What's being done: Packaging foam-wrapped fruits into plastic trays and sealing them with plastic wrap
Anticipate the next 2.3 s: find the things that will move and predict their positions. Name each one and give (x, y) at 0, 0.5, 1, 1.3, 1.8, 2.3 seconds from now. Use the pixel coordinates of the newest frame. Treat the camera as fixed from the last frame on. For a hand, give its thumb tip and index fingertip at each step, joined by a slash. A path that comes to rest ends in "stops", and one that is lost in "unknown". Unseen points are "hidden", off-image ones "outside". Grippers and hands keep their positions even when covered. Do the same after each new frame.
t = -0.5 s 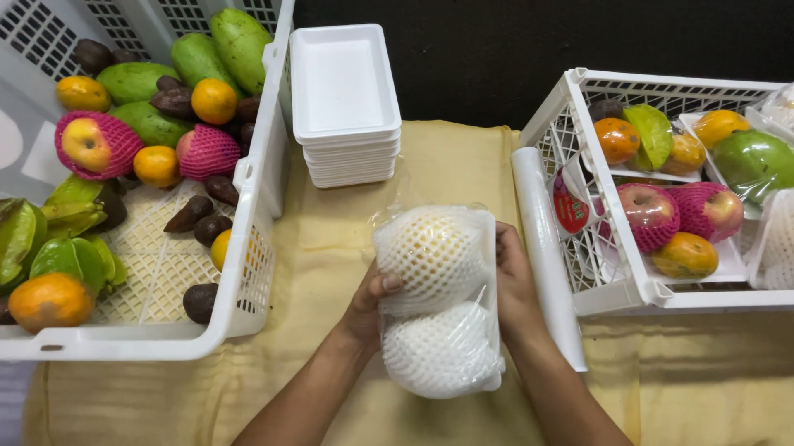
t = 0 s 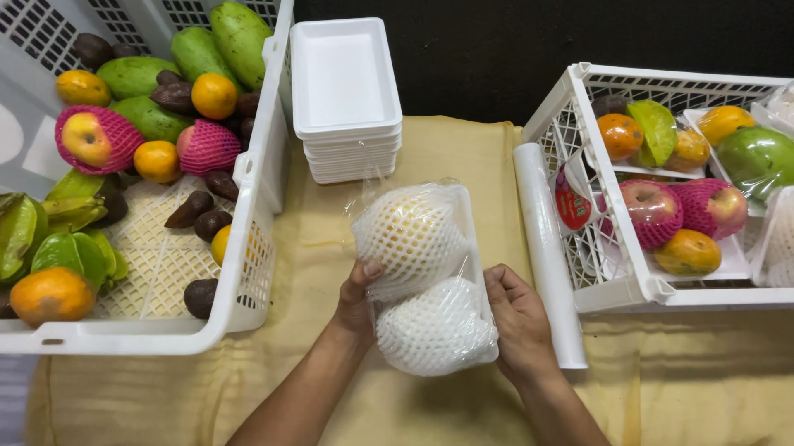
plastic-wrapped tray of two pears in white foam nets: (426, 279) (424, 276) (425, 278) (432, 309) (458, 313) (433, 228)
left hand: (380, 267)/(412, 229) (376, 264)/(409, 228) (385, 263)/(409, 225) (405, 279)/(442, 241) (372, 226)/(433, 233) (415, 282)/(419, 238)
right hand: (488, 272)/(481, 297) (492, 290)/(487, 304) (465, 329)/(455, 294) (536, 294)/(549, 246) (536, 267)/(509, 230) (470, 289)/(515, 236)

